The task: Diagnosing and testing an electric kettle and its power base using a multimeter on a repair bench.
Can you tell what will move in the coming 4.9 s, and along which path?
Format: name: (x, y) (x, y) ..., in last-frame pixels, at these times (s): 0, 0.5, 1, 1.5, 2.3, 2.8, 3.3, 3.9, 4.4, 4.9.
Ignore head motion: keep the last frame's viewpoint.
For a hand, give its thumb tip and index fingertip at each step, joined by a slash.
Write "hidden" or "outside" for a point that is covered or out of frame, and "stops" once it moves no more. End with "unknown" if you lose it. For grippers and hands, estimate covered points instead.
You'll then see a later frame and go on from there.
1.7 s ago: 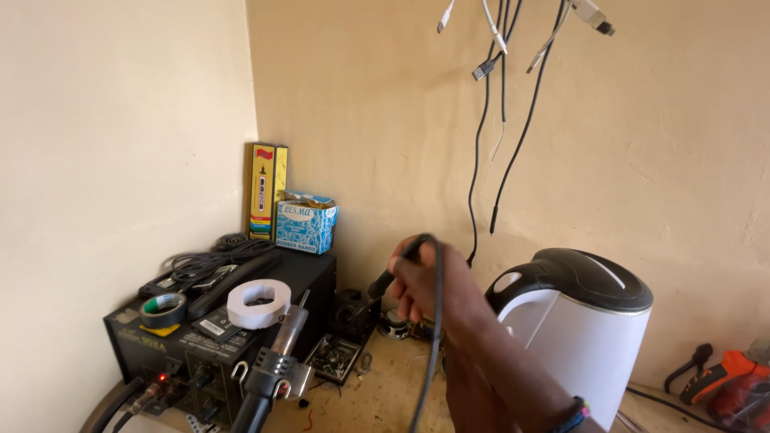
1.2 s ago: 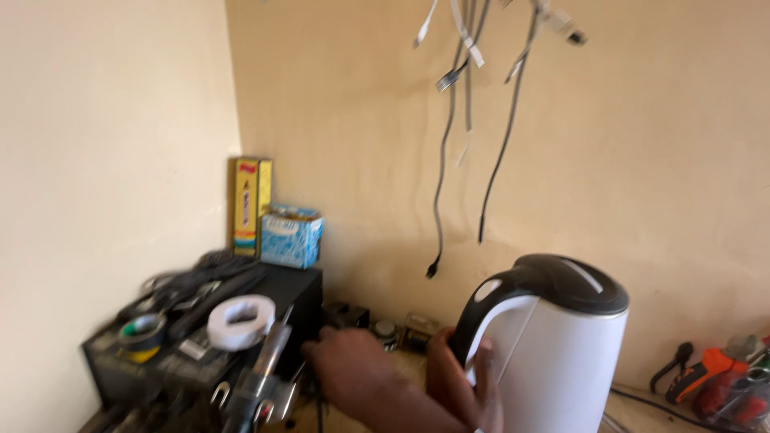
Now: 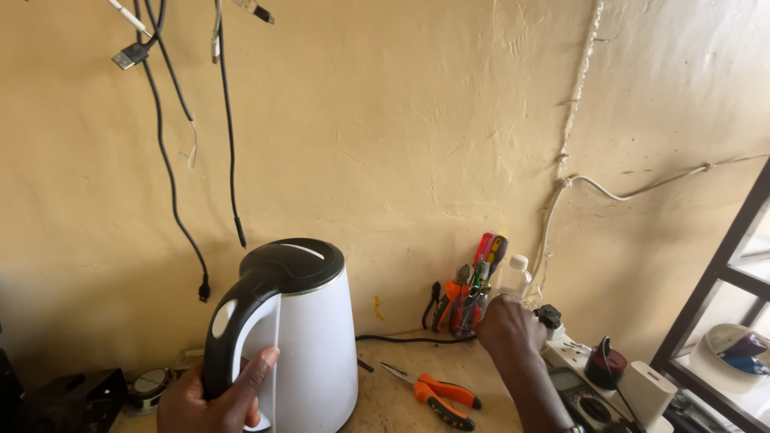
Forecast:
round black kettle power base: hidden hidden hidden hidden hidden hidden (612, 308) (439, 376) (413, 417) (413, 417)
white plug on black kettle cord: hidden (491, 311) (441, 299) (397, 334) hidden hidden hidden hidden outside (379, 415)
left hand: (273, 355)/(254, 418) (279, 359)/(268, 382) (255, 366)/(216, 364) (403, 337)/(373, 288) (403, 389)/(407, 371) (405, 405)/(408, 390) unknown
right hand: (489, 329)/(505, 312) (527, 279)/(530, 271) (469, 242)/(471, 240) (386, 292)/(399, 284) (537, 278)/(556, 266) (555, 293)/(562, 285) (531, 247)/(535, 232) (424, 227)/(402, 220) (431, 332)/(433, 324) (392, 382)/(398, 374)

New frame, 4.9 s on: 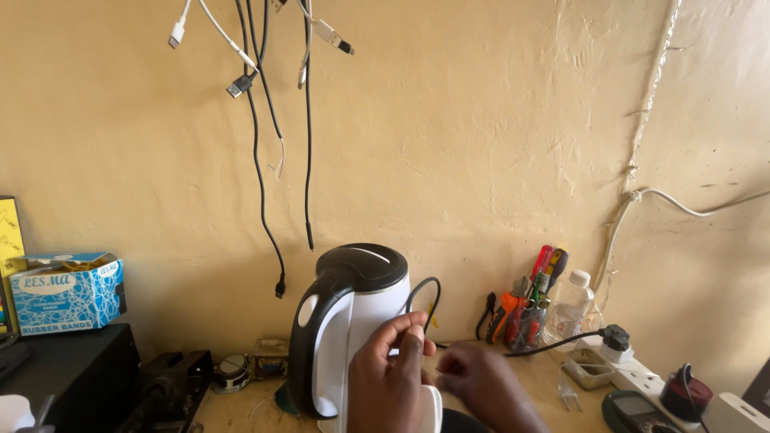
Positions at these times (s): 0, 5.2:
white plug on black kettle cord: (430, 408) (649, 381)
left hand: (416, 329)/(429, 316) (434, 413)/(411, 431)
right hand: (438, 384)/(444, 377) (636, 379)/(643, 365)

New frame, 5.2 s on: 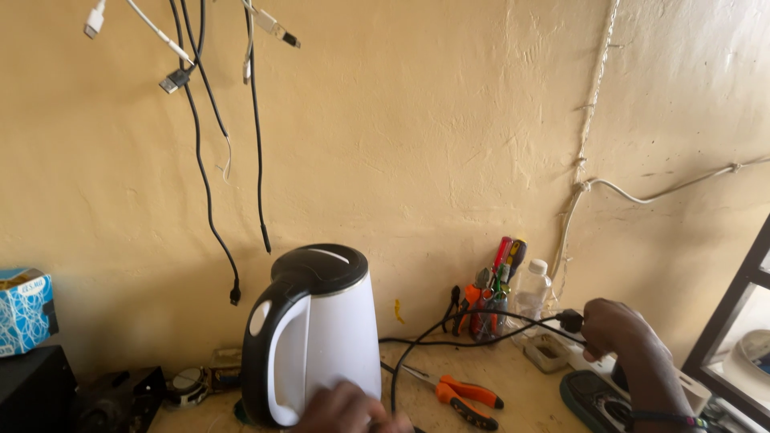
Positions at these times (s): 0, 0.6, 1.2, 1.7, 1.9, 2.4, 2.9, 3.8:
orange-handled needle-nose pliers: (457, 395) (457, 395) (457, 395) (457, 395) (457, 395) (457, 395) (457, 395) (506, 378)
left hand: (399, 411)/(376, 431) (286, 338)/(268, 365) (292, 345)/(281, 361) (286, 351)/(268, 366) (287, 349)/(237, 342) outside outside (276, 351)/(273, 347)
right hand: (593, 359)/(600, 345) (599, 337)/(607, 333) (575, 327)/(577, 330) (579, 328)/(575, 329) (582, 328)/(578, 327) (582, 324)/(579, 322) (577, 331)/(566, 329) (509, 381)/(515, 382)

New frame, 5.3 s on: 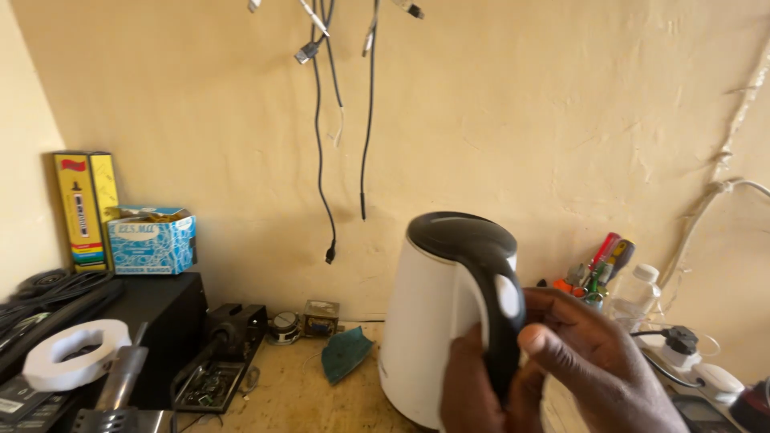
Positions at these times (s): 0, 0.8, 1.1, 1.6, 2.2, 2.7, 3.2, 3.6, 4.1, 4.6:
white electric kettle with black lid: (443, 319) (459, 322) (465, 328) (458, 330) (439, 311) stops
left hand: (532, 361)/(508, 318) (364, 300)/(369, 295) (381, 324)/(398, 320) (380, 343)/(402, 331) (369, 337)/(391, 320) (366, 339)/(391, 321) (365, 341)/(392, 320) (367, 340)/(390, 319) (364, 342)/(393, 320) (369, 337)/(393, 316)
right hand: (528, 335)/(489, 311) (559, 298)/(534, 276) (575, 313)/(550, 285) (558, 314)/(538, 309) (519, 286)/(538, 249) (521, 288)/(531, 253) (521, 287)/(525, 251) (519, 287)/(524, 250) (518, 291)/(524, 258) (520, 292)/(541, 260)

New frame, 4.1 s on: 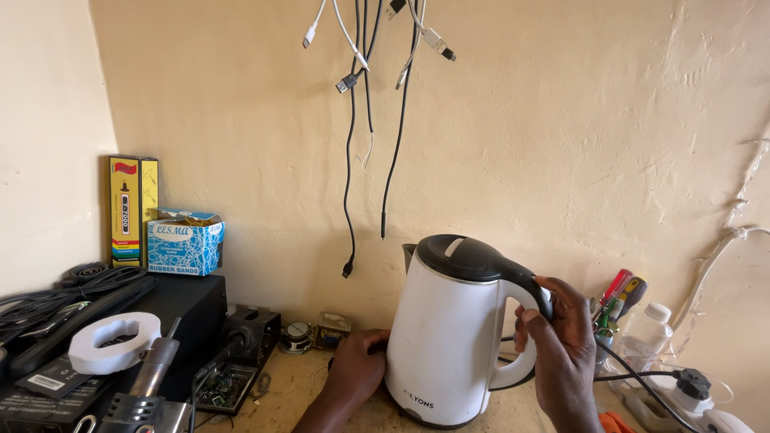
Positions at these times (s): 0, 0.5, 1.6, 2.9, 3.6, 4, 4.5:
left hand: (377, 354)/(405, 335) (381, 349)/(405, 331) (380, 351)/(408, 332) (382, 337)/(399, 318) (378, 339)/(397, 325) (376, 342)/(396, 326) (384, 342)/(399, 324)
right hand: (530, 315)/(538, 283) (532, 315)/(554, 286) (530, 313)/(534, 278) (511, 334)/(517, 328) (516, 309)/(524, 333) (516, 312)/(528, 331) (516, 322)/(525, 336)

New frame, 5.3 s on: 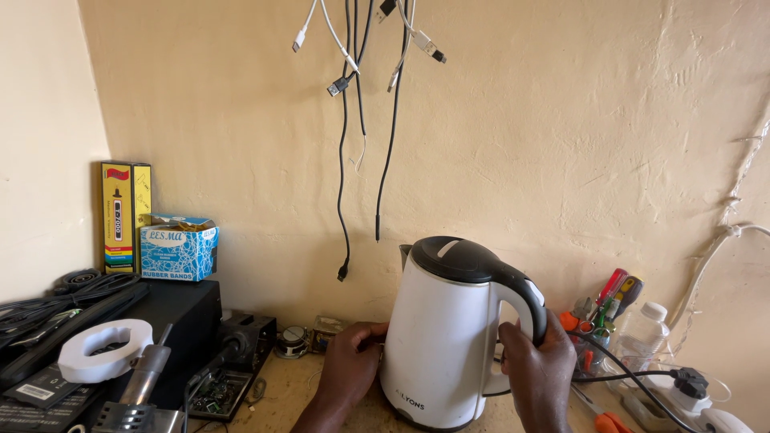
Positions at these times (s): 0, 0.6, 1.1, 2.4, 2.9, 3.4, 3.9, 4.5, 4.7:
right hand: (510, 332)/(515, 340) (509, 332)/(517, 341) (509, 333)/(517, 341) (549, 311)/(503, 327) (544, 296)/(513, 330) (552, 307)/(531, 344) (700, 365)/(710, 374) (701, 427)/(708, 413) (702, 425)/(709, 396)

